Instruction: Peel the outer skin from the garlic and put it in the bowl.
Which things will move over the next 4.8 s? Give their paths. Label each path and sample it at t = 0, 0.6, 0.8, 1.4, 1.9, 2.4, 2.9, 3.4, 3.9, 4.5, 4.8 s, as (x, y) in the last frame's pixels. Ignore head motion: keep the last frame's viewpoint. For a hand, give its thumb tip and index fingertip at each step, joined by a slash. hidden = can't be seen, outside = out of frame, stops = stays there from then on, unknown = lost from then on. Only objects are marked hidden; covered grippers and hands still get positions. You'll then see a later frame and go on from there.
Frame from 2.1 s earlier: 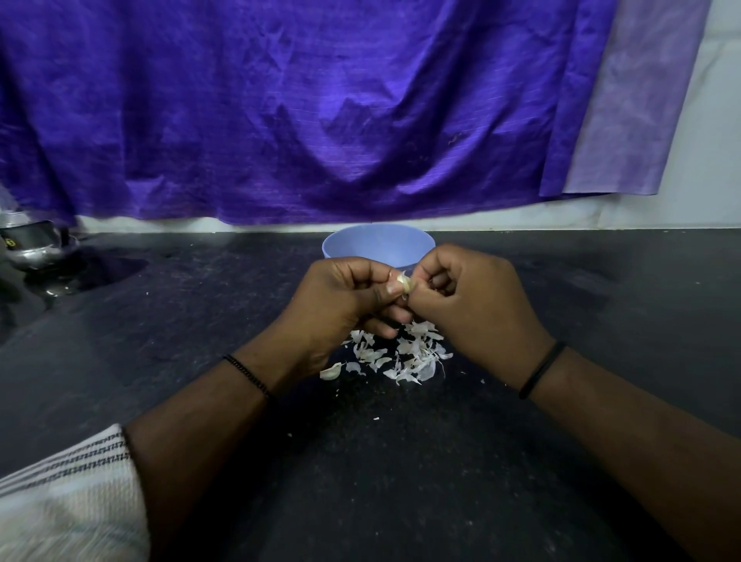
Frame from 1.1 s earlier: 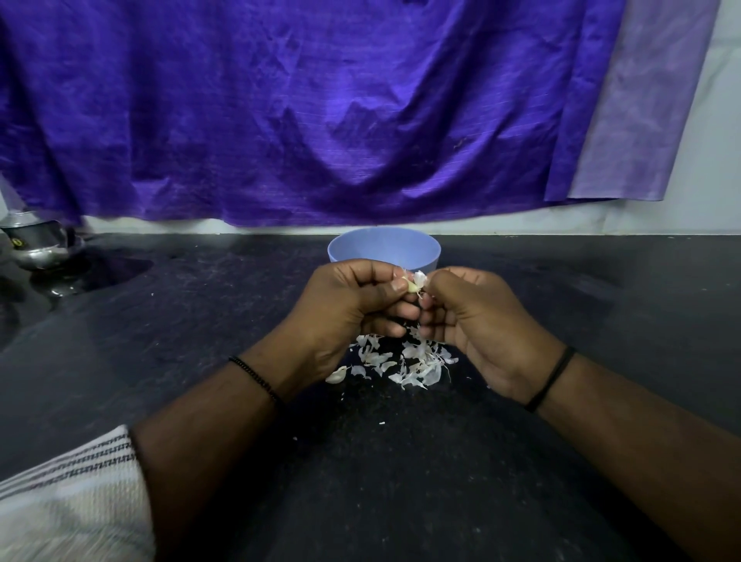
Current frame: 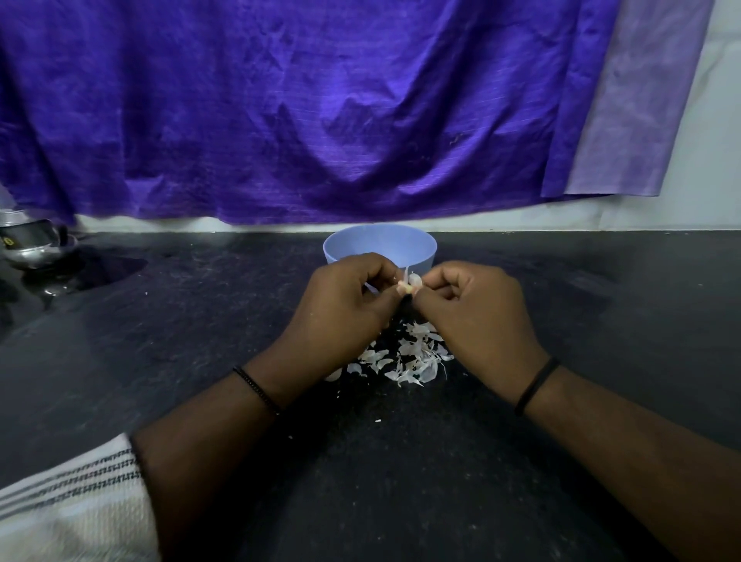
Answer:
small garlic clove: (406, 286) (406, 287) (405, 284) (400, 295) (401, 296) (406, 292) (406, 293) (420, 275) (417, 272) (407, 281) (403, 282)
left hand: (403, 288)/(403, 288) (411, 296)/(397, 292) (406, 292)/(408, 283) (388, 299)/(393, 311) (387, 298)/(393, 313) (388, 295)/(393, 305) (389, 295)/(393, 304) (391, 296)/(396, 305) (392, 288)/(394, 293) (399, 280)/(405, 277) (396, 282)/(404, 278)
right hand: (413, 285)/(409, 293) (408, 286)/(411, 278) (412, 287)/(408, 283) (406, 292)/(400, 291) (408, 292)/(398, 293) (417, 285)/(411, 290) (412, 286)/(408, 287) (427, 270)/(419, 268) (423, 267)/(417, 267) (412, 284)/(411, 277) (407, 286)/(407, 279)

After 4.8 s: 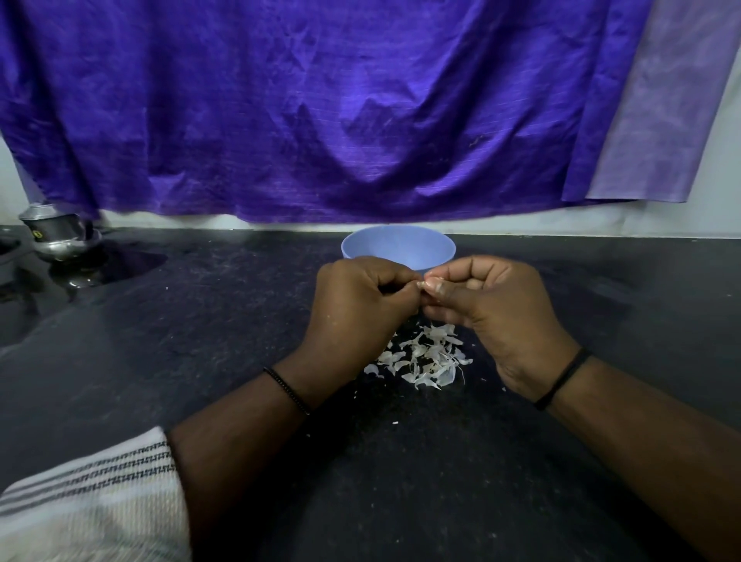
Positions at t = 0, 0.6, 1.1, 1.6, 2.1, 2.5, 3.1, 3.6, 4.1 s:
small garlic clove: (423, 284) (423, 278) (424, 279) (421, 282) (427, 278) (436, 272) (431, 275) (426, 260) (406, 265)
left hand: (415, 284)/(424, 280) (413, 282)/(414, 289) (407, 282)/(412, 294) (411, 284)/(412, 294) (410, 284)/(411, 293) (409, 269)/(403, 300) (397, 266)/(404, 276) (401, 293)/(384, 307) (374, 274)/(374, 302)
right hand: (427, 288)/(427, 282) (431, 280)/(429, 270) (438, 278)/(426, 272) (429, 280)/(423, 276) (433, 280)/(430, 265) (442, 271)/(433, 259) (429, 287)/(432, 269) (429, 260)/(436, 249) (434, 209)/(416, 205)

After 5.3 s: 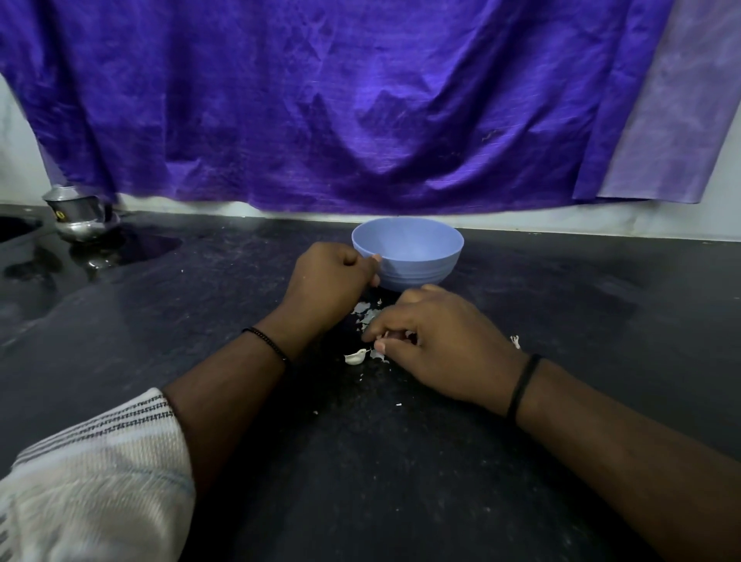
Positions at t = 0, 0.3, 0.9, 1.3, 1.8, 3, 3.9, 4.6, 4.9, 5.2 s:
curved white garlic clove: (355, 357) (359, 352) (430, 277) (427, 278) (430, 276) (424, 282) (425, 344) (423, 340) (431, 286) (438, 274)
left hand: (377, 251)/(377, 282) (378, 252)/(380, 282) (417, 269)/(415, 283) (419, 286)/(423, 285) (427, 284)/(430, 278) (418, 283)/(419, 293) (406, 285)/(404, 291) (410, 280)/(407, 289) (415, 275)/(420, 287) (428, 285)/(430, 286)
right hand: (373, 343)/(360, 335) (360, 353)/(367, 348) (431, 283)/(430, 279) (435, 279)/(435, 280) (435, 279)/(435, 278) (443, 287)/(445, 297) (433, 320)/(439, 322) (421, 331)/(417, 331) (431, 289)/(436, 283) (443, 277)/(444, 271)

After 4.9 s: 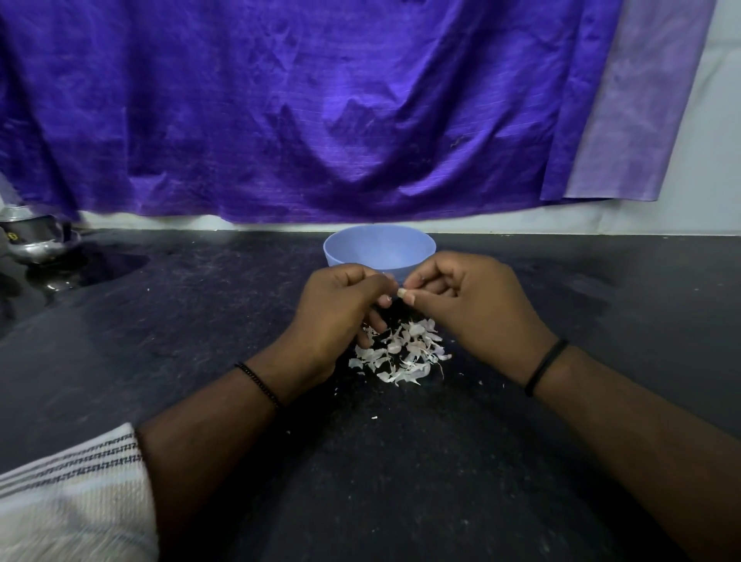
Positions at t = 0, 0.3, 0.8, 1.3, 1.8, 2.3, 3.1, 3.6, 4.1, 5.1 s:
curved white garlic clove: (403, 293) (410, 281) (405, 281) (407, 282) (402, 286) (400, 289) (401, 279) (403, 273) (417, 260) (398, 277)
left hand: (387, 283)/(393, 295) (400, 293)/(402, 294) (393, 283)/(399, 286) (398, 289)/(396, 297) (397, 286)/(394, 291) (387, 292)/(388, 299) (395, 285)/(396, 290) (403, 280)/(404, 290) (397, 283)/(396, 295) (382, 279)/(384, 292)
right hand: (404, 297)/(408, 290) (415, 284)/(415, 278) (408, 288)/(413, 275) (411, 283)/(411, 281) (411, 286)/(406, 283) (407, 287)/(401, 293) (407, 278)/(399, 273) (404, 274)/(398, 266) (417, 263)/(409, 255) (406, 281)/(398, 281)

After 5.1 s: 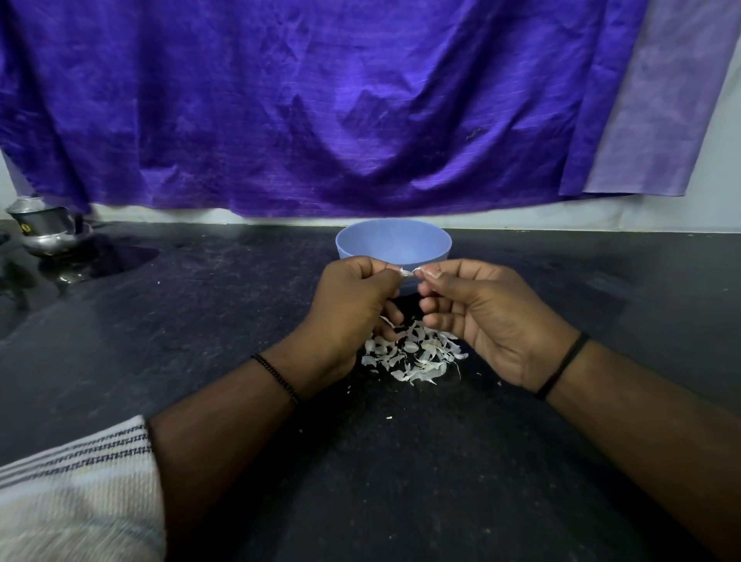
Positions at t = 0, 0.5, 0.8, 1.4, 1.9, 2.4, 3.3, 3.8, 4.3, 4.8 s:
curved white garlic clove: (413, 272) (423, 270) (419, 279) (417, 278) (415, 280) (410, 270) (404, 264) (408, 263) (424, 254) (422, 264)
left hand: (397, 274)/(399, 288) (401, 274)/(390, 301) (389, 277)/(390, 296) (412, 281)/(412, 282) (405, 279)/(413, 291) (407, 278)/(411, 285) (402, 265)/(409, 279) (402, 267)/(407, 282) (408, 264)/(414, 266) (415, 271)/(413, 265)
right hand: (422, 276)/(414, 277) (425, 274)/(425, 276) (425, 283)/(423, 285) (425, 279)/(421, 284) (420, 280)/(418, 289) (421, 272)/(417, 274) (416, 280)/(416, 257) (419, 268)/(417, 262) (433, 254)/(427, 250) (423, 259)/(421, 265)

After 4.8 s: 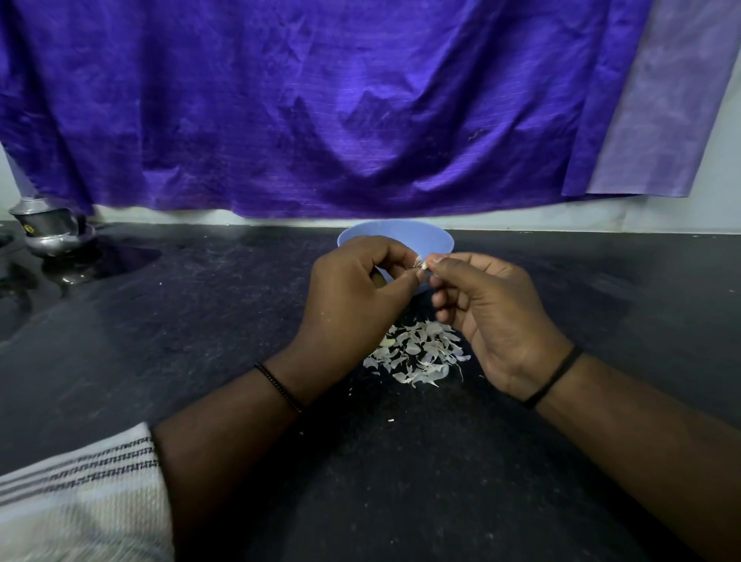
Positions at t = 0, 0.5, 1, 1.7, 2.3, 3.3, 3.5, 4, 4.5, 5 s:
left hand: (417, 272)/(415, 266) (421, 269)/(421, 267) (420, 263)/(411, 271) (420, 262)/(412, 278) (408, 271)/(419, 283) (415, 277)/(418, 287) (412, 275)/(415, 287) (417, 279)/(420, 292) (403, 276)/(406, 289) (401, 268)/(402, 280)

